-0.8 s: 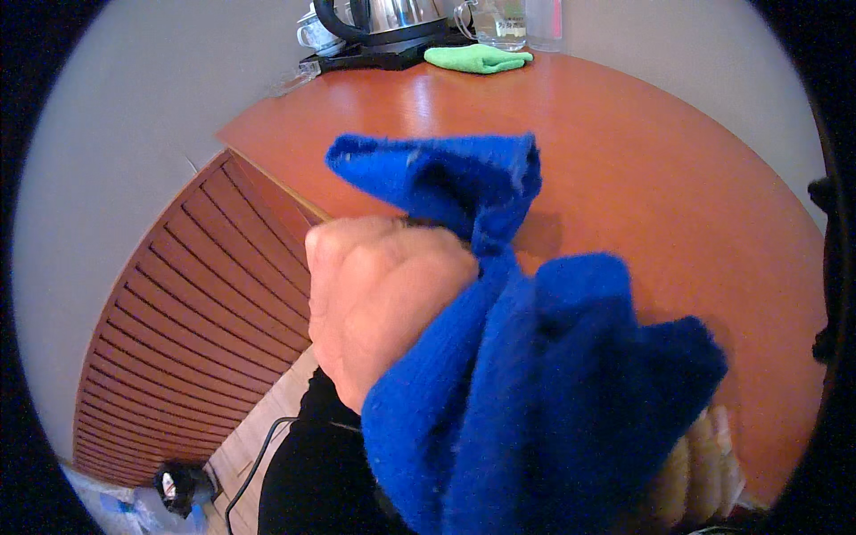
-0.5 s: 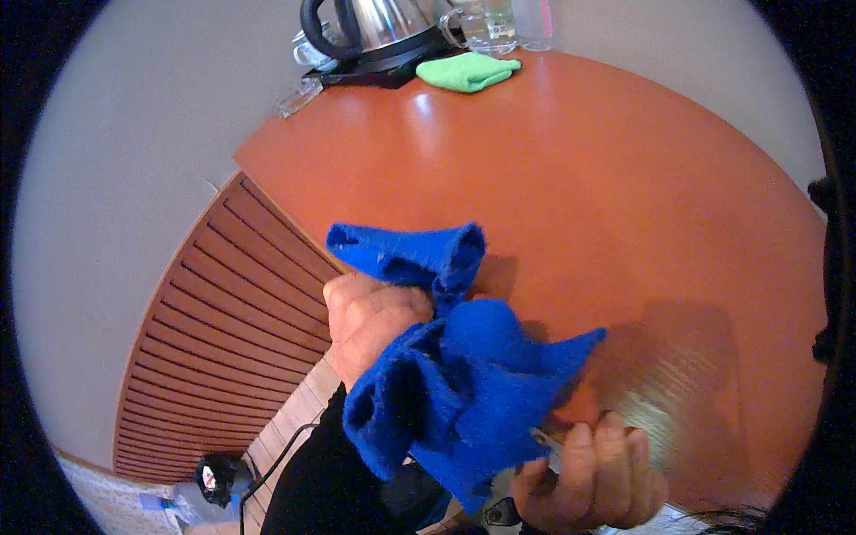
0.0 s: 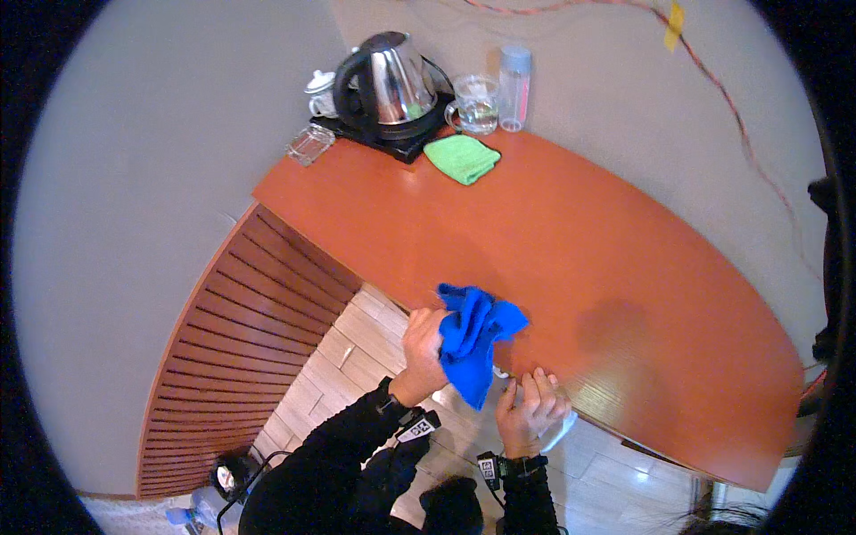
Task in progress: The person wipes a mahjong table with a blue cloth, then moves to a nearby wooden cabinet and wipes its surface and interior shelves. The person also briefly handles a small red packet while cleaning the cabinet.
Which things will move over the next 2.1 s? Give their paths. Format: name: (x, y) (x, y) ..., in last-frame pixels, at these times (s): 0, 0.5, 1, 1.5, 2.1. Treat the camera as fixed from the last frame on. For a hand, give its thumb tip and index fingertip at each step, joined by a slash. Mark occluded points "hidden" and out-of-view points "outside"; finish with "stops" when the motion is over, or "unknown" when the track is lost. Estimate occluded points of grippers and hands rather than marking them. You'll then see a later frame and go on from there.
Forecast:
blue cleaning cloth: (475, 337) (360, 307) (278, 327) (319, 369) (282, 427)
left hand: (478, 341)/(465, 317) (341, 280)/(370, 276) (261, 313)/(277, 303) (314, 360)/(329, 365) (270, 423)/(287, 424)
right hand: (517, 382)/(526, 377) (523, 387)/(543, 358) (500, 378)/(527, 338) (303, 462)/(273, 445) (272, 502)/(244, 495)

